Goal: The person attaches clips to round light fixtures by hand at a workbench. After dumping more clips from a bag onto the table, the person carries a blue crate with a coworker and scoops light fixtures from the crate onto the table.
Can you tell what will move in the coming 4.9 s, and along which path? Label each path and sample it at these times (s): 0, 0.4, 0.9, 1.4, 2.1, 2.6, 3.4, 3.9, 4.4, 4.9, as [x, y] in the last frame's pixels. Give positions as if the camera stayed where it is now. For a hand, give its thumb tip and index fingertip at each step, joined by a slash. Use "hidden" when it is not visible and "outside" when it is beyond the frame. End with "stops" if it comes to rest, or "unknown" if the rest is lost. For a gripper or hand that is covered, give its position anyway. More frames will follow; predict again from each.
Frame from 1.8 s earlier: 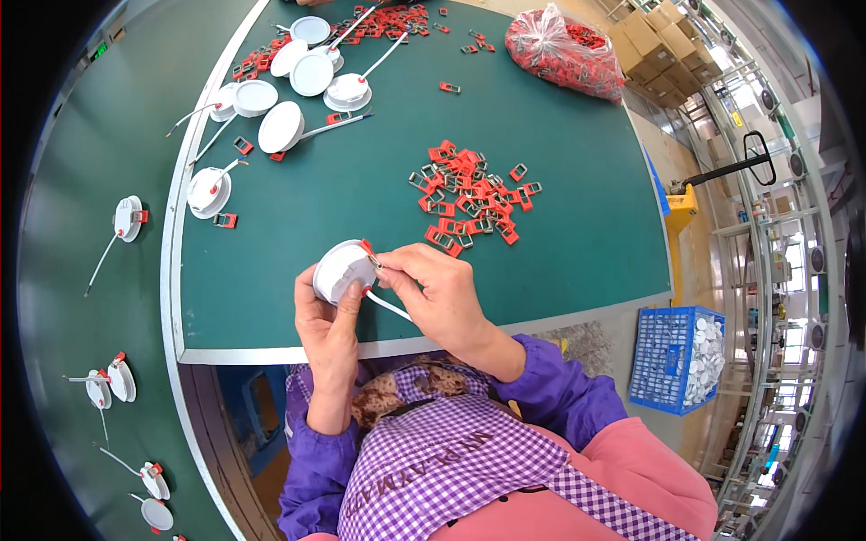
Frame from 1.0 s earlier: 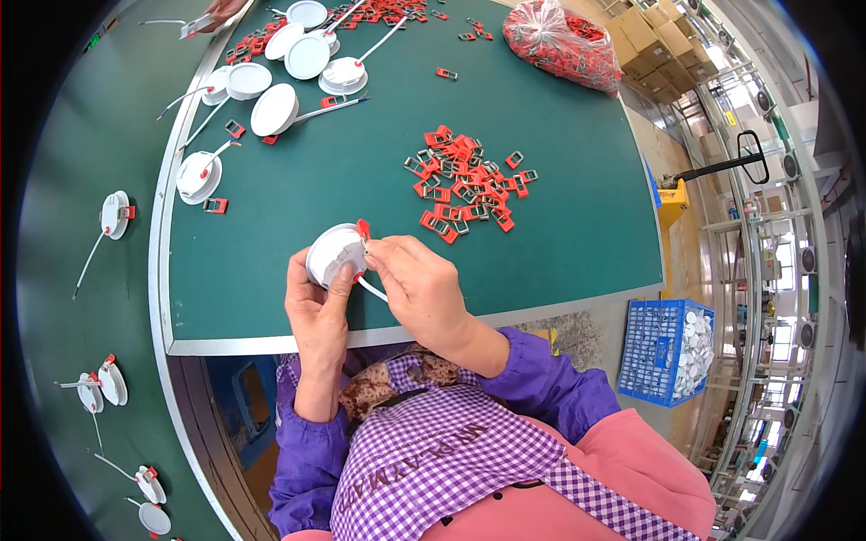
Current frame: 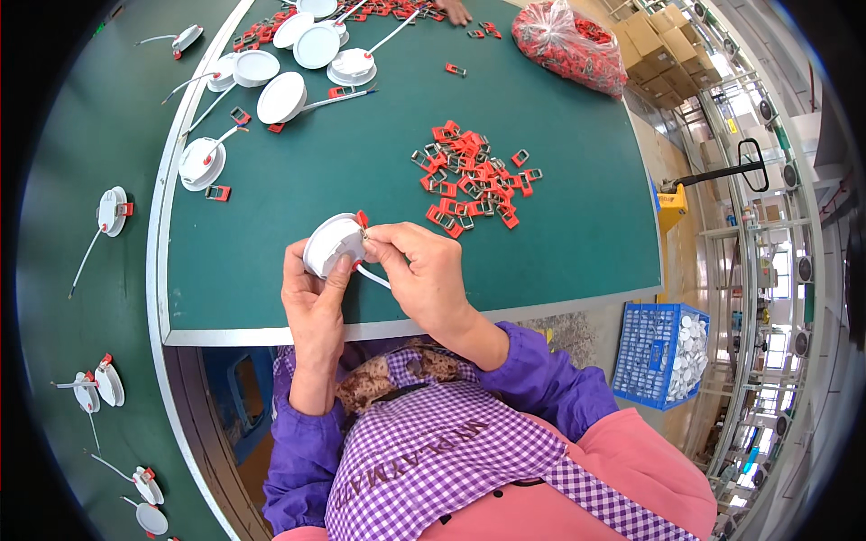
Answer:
white round light fixture with cable: [334, 246] [336, 246] [325, 243] [330, 242] [327, 244] [331, 238] [326, 232] [328, 233] [248, 237] [93, 300]
red spring clip: [361, 223] [369, 227] [357, 247] [351, 264] hidden hidden hidden hidden hidden hidden
red spring clip: [437, 216] [437, 216] [437, 216] [424, 207] [385, 203] [350, 226] [350, 221] [359, 224] [259, 219] [106, 291]
left hand: [345, 257]/[329, 241] [345, 264]/[328, 243] [321, 269]/[307, 245] [276, 271]/[307, 230] [333, 266]/[312, 233] [354, 260]/[341, 238] [357, 254]/[344, 234] [356, 261]/[347, 242] [260, 256]/[244, 235] [85, 333]/[62, 324]
right hand: [375, 244]/[372, 234] [375, 237]/[380, 209] [460, 212]/[460, 203] [422, 221]/[427, 207] [399, 206]/[392, 197] [369, 244]/[365, 232] [367, 241]/[363, 231] [370, 242]/[369, 200] [398, 191]/[402, 175] [427, 187]/[431, 172]

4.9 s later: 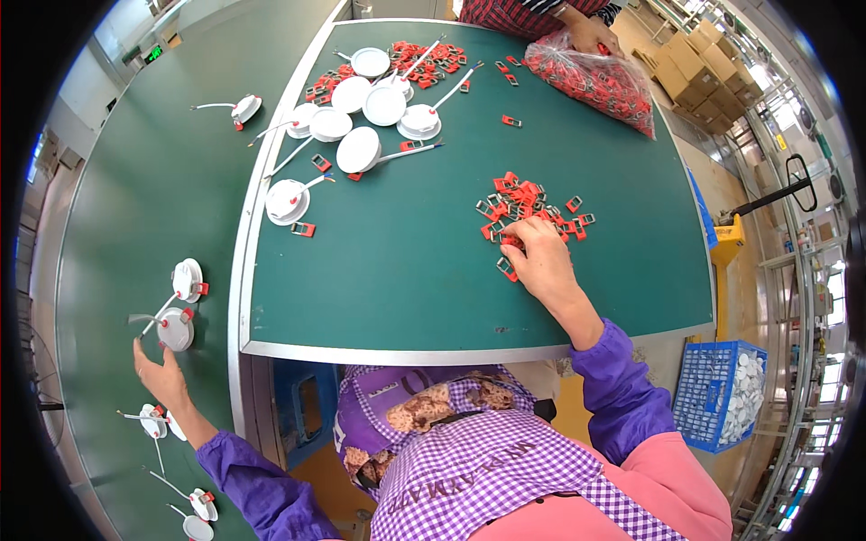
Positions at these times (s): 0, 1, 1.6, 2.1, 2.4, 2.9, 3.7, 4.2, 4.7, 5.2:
white round light fixture with cable: [287, 202] [436, 201] [407, 221] [423, 223] stops
clear plastic bag of red clips: [593, 81] [593, 81] [593, 81] [593, 81] [593, 81] [593, 81] [525, 56] [518, 54] [535, 56] [535, 58]
left hand: [160, 349]/[135, 337] [441, 209]/[429, 182] [405, 236]/[398, 196] [457, 182]/[459, 142] [454, 123]/[436, 71] [432, 88]/[423, 86] [511, 109]/[498, 80] [475, 113]/[470, 106] [473, 138]/[461, 122] [476, 164]/[466, 130]
right hand: [506, 249]/[509, 235] [506, 252]/[511, 234] [643, 185]/[653, 185] [529, 91]/[540, 91] [476, 76]/[483, 81] [453, 86]/[451, 88] [558, 100]/[570, 97] [537, 104]/[554, 91] [549, 101]/[562, 87] [568, 131]/[574, 119]

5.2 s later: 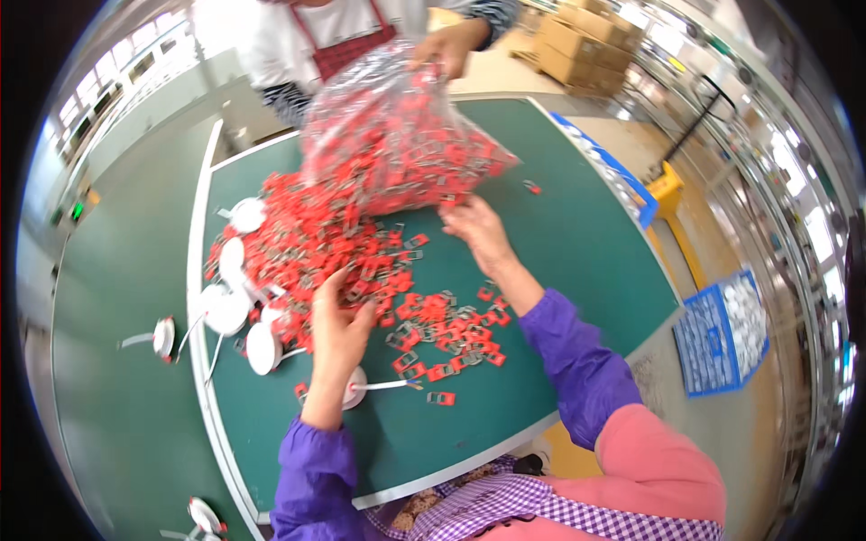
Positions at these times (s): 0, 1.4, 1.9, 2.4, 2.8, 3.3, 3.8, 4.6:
clear plastic bag of red clips: [396, 139] [356, 154] [356, 154] [356, 154] [356, 154] [356, 154] [327, 166] [352, 158]
small pile of red clips: [445, 335] [445, 335] [454, 320] [377, 365] [374, 355] stops
left hand: [370, 303]/[348, 271] [369, 347]/[368, 323] [462, 469]/[467, 444] [468, 412]/[464, 377] [484, 419]/[492, 392] [478, 207]/[468, 180] [303, 171]/[262, 132] [317, 141]/[300, 156]
right hand: [449, 216]/[453, 193] [321, 275]/[325, 245] [506, 269]/[519, 258] [374, 321]/[390, 295] [510, 295]/[516, 278] [556, 310]/[557, 293] [544, 317]/[543, 302] [551, 324]/[549, 306]

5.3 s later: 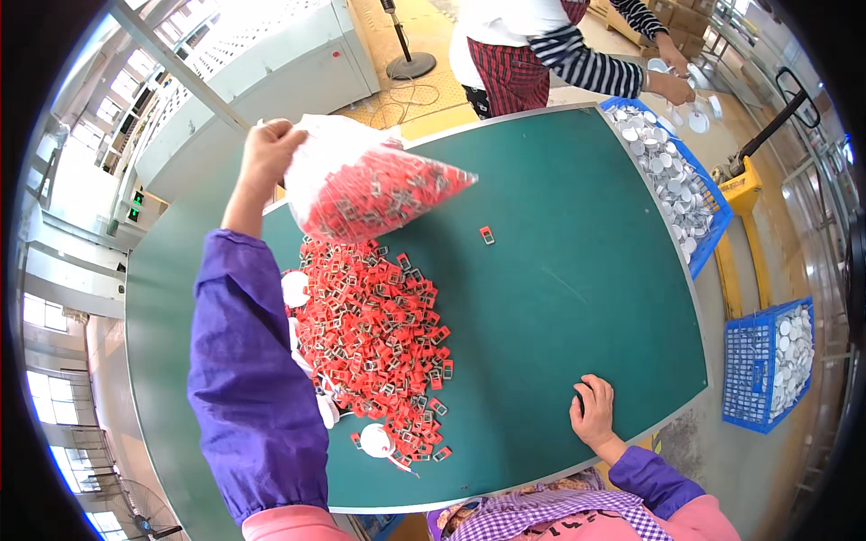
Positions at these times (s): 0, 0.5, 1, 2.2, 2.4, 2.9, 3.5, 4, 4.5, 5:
clear plastic bag of red clips: [365, 183] [237, 190] [284, 232] [488, 101] [569, 71] hidden hidden hidden hidden hidden
left hand: [304, 132]/[298, 146] [172, 142]/[174, 155] [258, 217]/[249, 225] [645, 374]/[650, 347] [648, 382]/[650, 354] [640, 396]/[641, 365] [711, 323]/[705, 306] [712, 263]/[698, 257] [669, 195]/[657, 193] [649, 216]/[638, 204]
right hand: [578, 400]/[580, 386] [576, 404]/[578, 389] [572, 404]/[575, 391] [687, 454]/[688, 448] [691, 430]/[692, 424] [724, 381]/[722, 379] [736, 299]/[733, 296] [740, 270]/[739, 267] [686, 160]/[686, 142] [694, 191]/[692, 177]

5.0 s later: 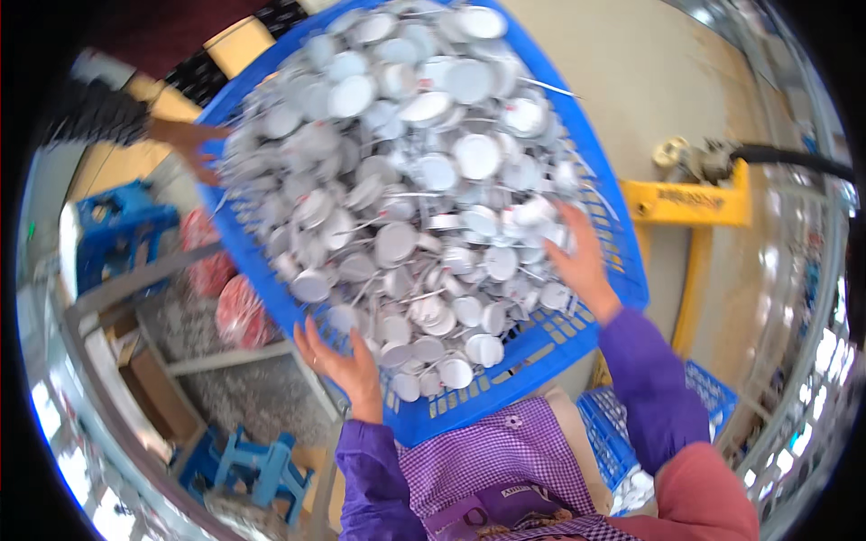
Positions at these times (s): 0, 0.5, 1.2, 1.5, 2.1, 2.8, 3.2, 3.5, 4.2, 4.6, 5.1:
blue crate of light fixtures: [417, 210] [409, 214] [415, 201] [429, 207] [426, 204] [409, 235] [412, 252] [418, 253] [424, 219] [416, 215] [416, 215]
left hand: [352, 331]/[308, 320] [378, 389]/[367, 383] [435, 443]/[411, 429] [414, 444]/[404, 428] [439, 433]/[425, 414] [397, 487]/[378, 475] outside [353, 511]/[325, 502] [406, 413]/[377, 403] [401, 339]/[362, 319] [436, 199]/[397, 183]
right hand: [549, 243]/[559, 208] [562, 329]/[563, 323] [540, 353]/[536, 352] [565, 341]/[561, 342] [572, 348]/[569, 349] [608, 353]/[604, 353] [570, 414]/[565, 402] [579, 408]/[576, 403] [554, 326]/[552, 329] [534, 295]/[545, 275] [479, 139]/[500, 147]

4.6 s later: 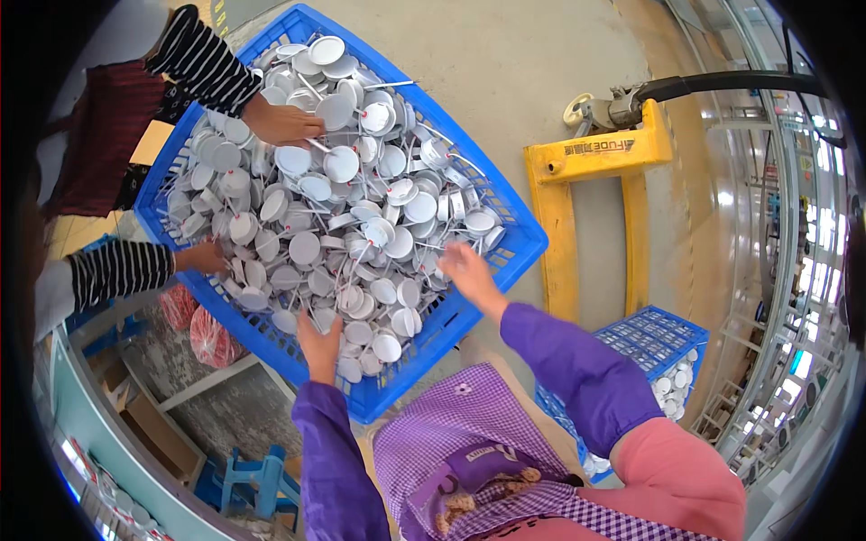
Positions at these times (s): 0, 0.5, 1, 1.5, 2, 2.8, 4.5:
bunch of white light fixtures: hidden [342, 164] [341, 159] [338, 172] [347, 206] [385, 281] [136, 510]
left hand: [335, 320]/[302, 308] [345, 197]/[315, 191] [331, 182]/[323, 174] [336, 174]/[333, 174] [338, 221]/[349, 224] [361, 325]/[376, 324] unknown
right hand: [435, 262]/[447, 243] [369, 140]/[397, 142] [350, 145]/[363, 140] [345, 156]/[348, 153] [347, 187]/[345, 200] [364, 271]/[354, 259] outside/[150, 526]

